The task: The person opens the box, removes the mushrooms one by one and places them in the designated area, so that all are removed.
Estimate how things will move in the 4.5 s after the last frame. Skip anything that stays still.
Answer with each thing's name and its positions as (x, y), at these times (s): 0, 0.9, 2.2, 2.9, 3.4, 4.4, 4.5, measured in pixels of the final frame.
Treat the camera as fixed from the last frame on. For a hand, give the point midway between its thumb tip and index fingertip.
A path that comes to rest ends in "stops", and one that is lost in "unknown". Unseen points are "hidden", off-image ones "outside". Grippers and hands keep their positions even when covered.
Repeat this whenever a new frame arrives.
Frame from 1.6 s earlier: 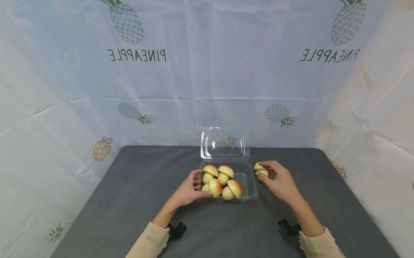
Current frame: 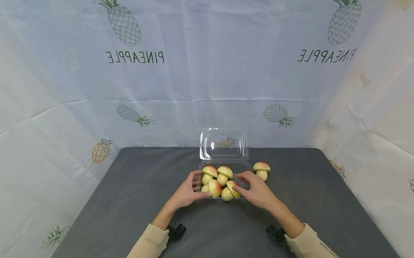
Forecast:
yellow toy mushroom with reddish cap: (231, 191) (230, 190) (234, 187) (239, 184) (246, 183) (259, 177) (261, 176)
right hand: (233, 185) (228, 187) (230, 183) (237, 180) (243, 180) (257, 173) (259, 172)

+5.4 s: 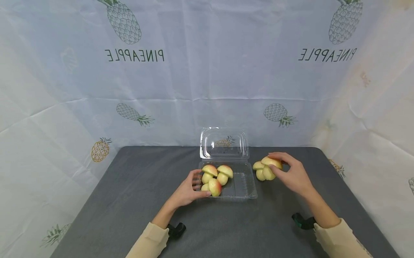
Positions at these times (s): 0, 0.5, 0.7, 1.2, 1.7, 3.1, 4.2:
yellow toy mushroom with reddish cap: (270, 168) (275, 164) (276, 164) (278, 165) (280, 167) (277, 171) (277, 171)
right hand: (271, 162) (275, 159) (277, 158) (280, 159) (281, 162) (278, 164) (271, 161)

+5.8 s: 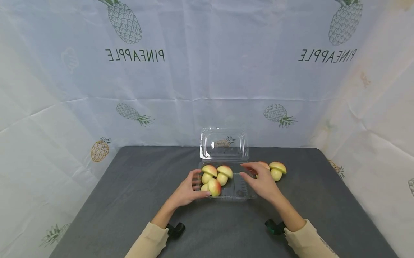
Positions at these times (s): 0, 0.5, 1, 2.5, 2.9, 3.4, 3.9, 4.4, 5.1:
yellow toy mushroom with reddish cap: (224, 174) (224, 174) (224, 174) (224, 175) (224, 175) (226, 175) (230, 176) (233, 178) (242, 181)
right hand: (241, 171) (235, 170) (230, 167) (223, 170) (224, 169) (225, 169) (229, 171) (232, 173) (242, 176)

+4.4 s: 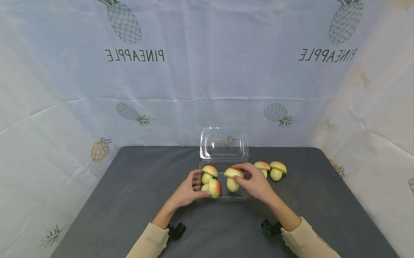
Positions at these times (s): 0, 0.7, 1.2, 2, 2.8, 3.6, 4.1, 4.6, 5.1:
yellow toy mushroom with reddish cap: (234, 178) (242, 181) (253, 179) (271, 176) (289, 173) (294, 172) (293, 174) stops
right hand: (233, 174) (243, 176) (254, 174) (275, 171) (295, 168) (301, 167) stops

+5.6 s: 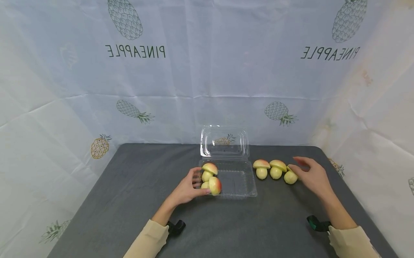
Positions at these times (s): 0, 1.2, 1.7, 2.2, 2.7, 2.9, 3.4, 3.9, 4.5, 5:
right hand: (294, 163) (259, 168) (248, 170) (235, 173) (224, 178) (222, 178) (217, 179) (213, 180) (210, 182) (214, 181)

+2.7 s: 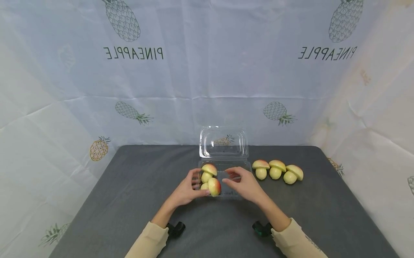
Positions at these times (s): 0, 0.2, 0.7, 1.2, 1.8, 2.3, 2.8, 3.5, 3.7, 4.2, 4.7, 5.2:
yellow toy mushroom with reddish cap: (212, 187) (212, 187) (212, 187) (212, 187) (211, 187) (214, 185) (219, 182) (226, 177) (228, 176) (235, 174) (244, 175) (255, 175)
right hand: (223, 178) (221, 179) (216, 180) (212, 181) (210, 183) (213, 181) (218, 179) (227, 173) (229, 171) (236, 170) (245, 170) (257, 170)

